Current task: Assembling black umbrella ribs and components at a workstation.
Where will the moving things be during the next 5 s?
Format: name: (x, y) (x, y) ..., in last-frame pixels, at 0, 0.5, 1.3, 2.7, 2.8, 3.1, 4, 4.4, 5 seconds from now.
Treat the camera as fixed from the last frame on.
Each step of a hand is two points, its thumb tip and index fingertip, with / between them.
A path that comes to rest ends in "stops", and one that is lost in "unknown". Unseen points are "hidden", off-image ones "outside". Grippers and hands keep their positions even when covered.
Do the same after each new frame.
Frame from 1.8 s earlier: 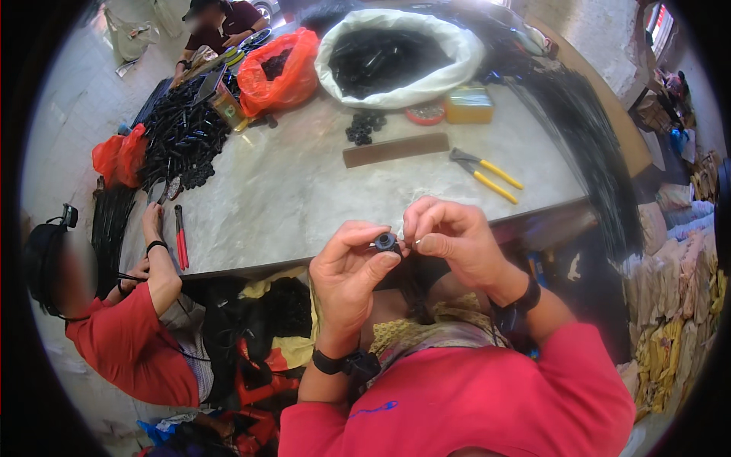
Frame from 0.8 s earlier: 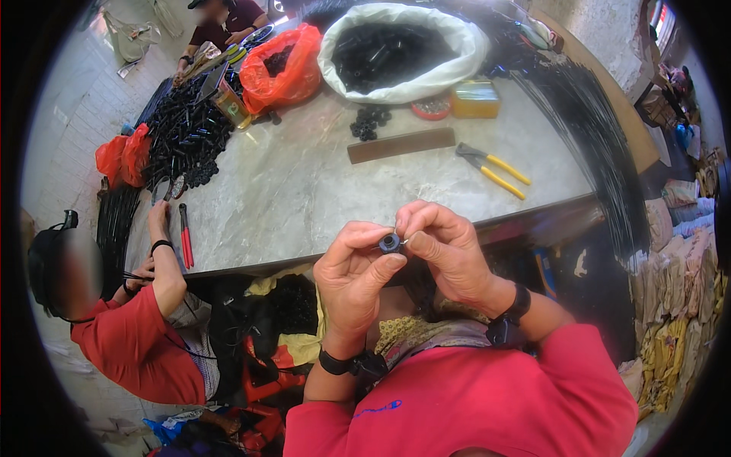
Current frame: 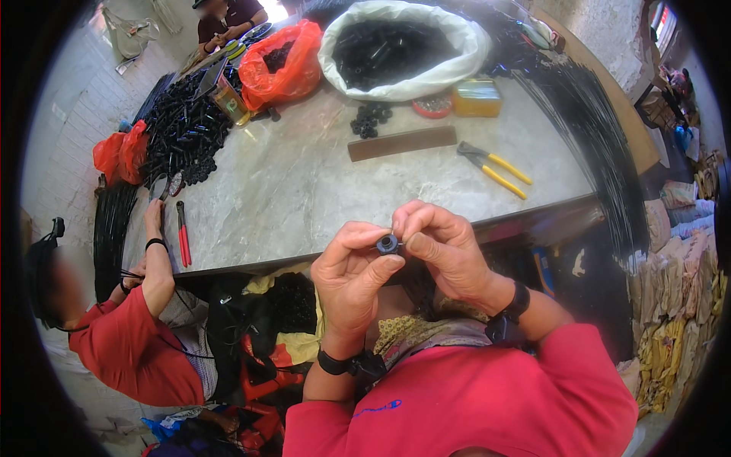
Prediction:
black umbrella frame with round hub: (391, 247) (390, 250) (379, 241) (403, 261) (404, 261) (409, 264) (401, 264) (415, 264) (405, 255)
yellow-handled cutting pliers: (492, 168) (492, 168) (492, 168) (460, 248) (462, 247) (473, 247) (476, 239) (488, 241) (490, 202)
left hand: (401, 263)/(385, 235) (399, 263)/(382, 237) (379, 248)/(370, 225) (399, 248)/(389, 222) (401, 249)/(391, 223) (406, 252)/(397, 227) (399, 246)/(389, 223) (408, 251)/(398, 227) (392, 242)/(386, 220)
right hand: (411, 243)/(408, 239) (403, 249)/(403, 242) (438, 210)/(441, 184) (473, 268)/(466, 269) (477, 268)/(471, 268) (490, 278)/(473, 261) (482, 266)/(492, 254) (488, 264)/(498, 257) (481, 219)/(493, 213)

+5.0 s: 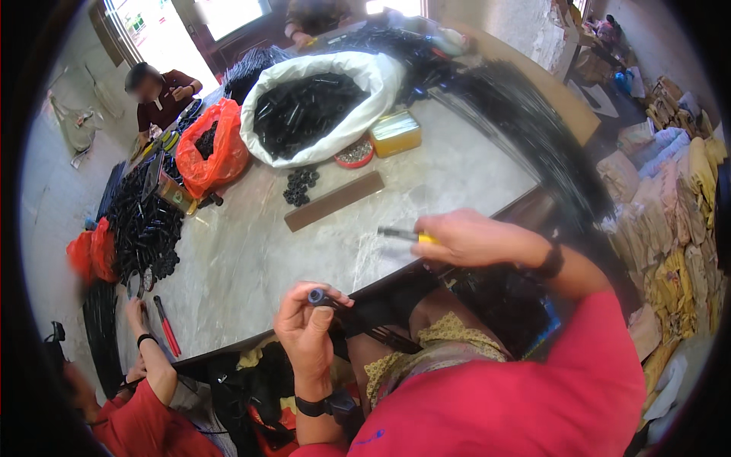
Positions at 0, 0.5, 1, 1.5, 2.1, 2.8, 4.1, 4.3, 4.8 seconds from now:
black umbrella frame with round hub: (346, 315) (357, 309) (348, 306) (354, 311) (322, 333) (409, 312) (447, 243) (453, 235) (485, 236)
yellow-handled cutting pliers: (423, 238) (422, 201) stops
left hand: (329, 308)/(323, 288) (371, 311)/(370, 296) (359, 308)/(362, 296) (380, 320)/(376, 309) (365, 341)/(364, 337) (330, 353)/(329, 338) (452, 257)/(455, 241) (461, 246)/(465, 238) (468, 257)/(474, 252)
right hand: (418, 257)/(432, 245) (416, 183)/(420, 177) (411, 166)/(416, 166) (364, 139)/(367, 136) (416, 285)/(414, 281) (454, 303)/(443, 283) (458, 172)/(467, 166) (450, 151)/(467, 145) (491, 135)/(487, 134)

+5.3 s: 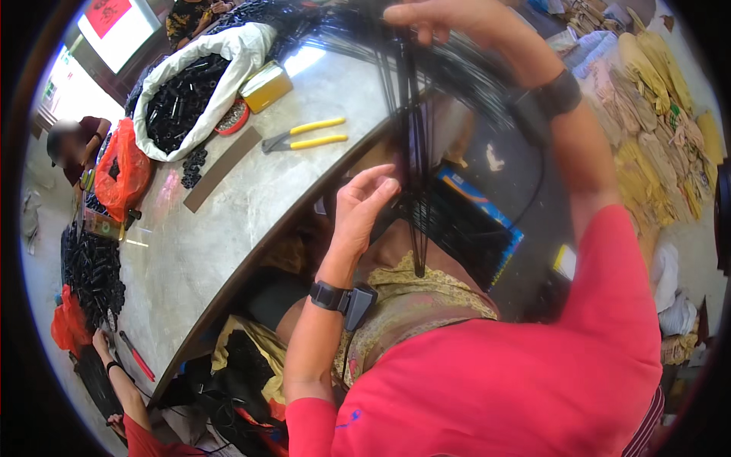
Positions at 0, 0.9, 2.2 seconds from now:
black umbrella frame with round hub: (412, 143) (439, 170) (534, 177)
left hand: (394, 182)/(395, 168) (376, 182)/(378, 177) (475, 261)/(480, 237)
right hand: (389, 13)/(410, 12) (468, 35)/(467, 37) (620, 68)/(619, 74)

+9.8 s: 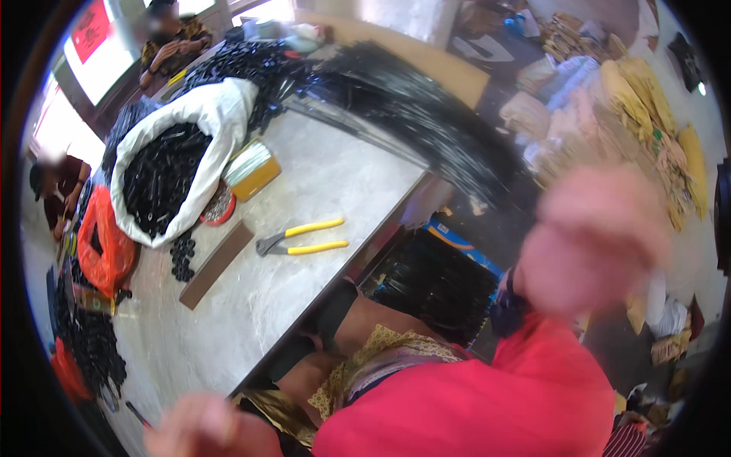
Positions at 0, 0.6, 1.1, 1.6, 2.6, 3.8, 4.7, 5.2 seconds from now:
bunch of thin black umbrella ribs: hidden hidden hidden (401, 126) (381, 167) (373, 186) stops
left hand: outside/(169, 438) (400, 252)/(407, 239) (413, 234)/(419, 227) (407, 222)/(412, 215) (397, 182)/(416, 182) (379, 194)/(383, 195) (365, 192)/(377, 194) (364, 191)/(372, 195)
right hand: (594, 276)/(597, 269) (429, 124)/(439, 116) (426, 124)/(430, 123) (409, 142)/(416, 128) (372, 143)/(381, 158) (363, 149)/(377, 153) (353, 155)/(370, 155) (358, 150)/(367, 152)

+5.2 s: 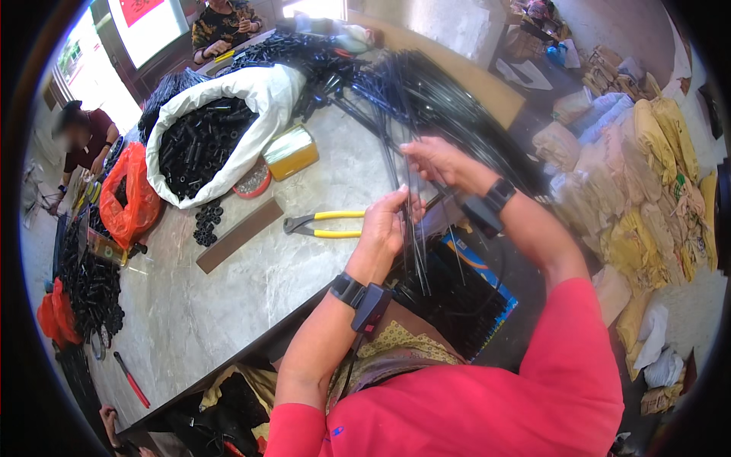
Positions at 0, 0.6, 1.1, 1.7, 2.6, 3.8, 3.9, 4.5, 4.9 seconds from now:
bunch of thin black umbrella ribs: (409, 183) (412, 184) (417, 182) (448, 139) (299, 182) (182, 285) (189, 280) (197, 275) (192, 280)
left hand: (401, 186)/(407, 191) (404, 185)/(408, 189) (404, 188)/(411, 188) (430, 185)/(432, 190) (302, 197)/(312, 206) (207, 315)/(227, 301) (211, 315)/(228, 300) (211, 308)/(227, 297) (204, 309)/(221, 295)
right hand: (401, 146)/(409, 150) (399, 147)/(410, 153) (395, 155)/(404, 156) (421, 109)/(417, 121) (398, 136)/(400, 134) (155, 255)/(157, 266) (169, 264)/(182, 270) (189, 255)/(200, 261) (188, 251)/(197, 257)

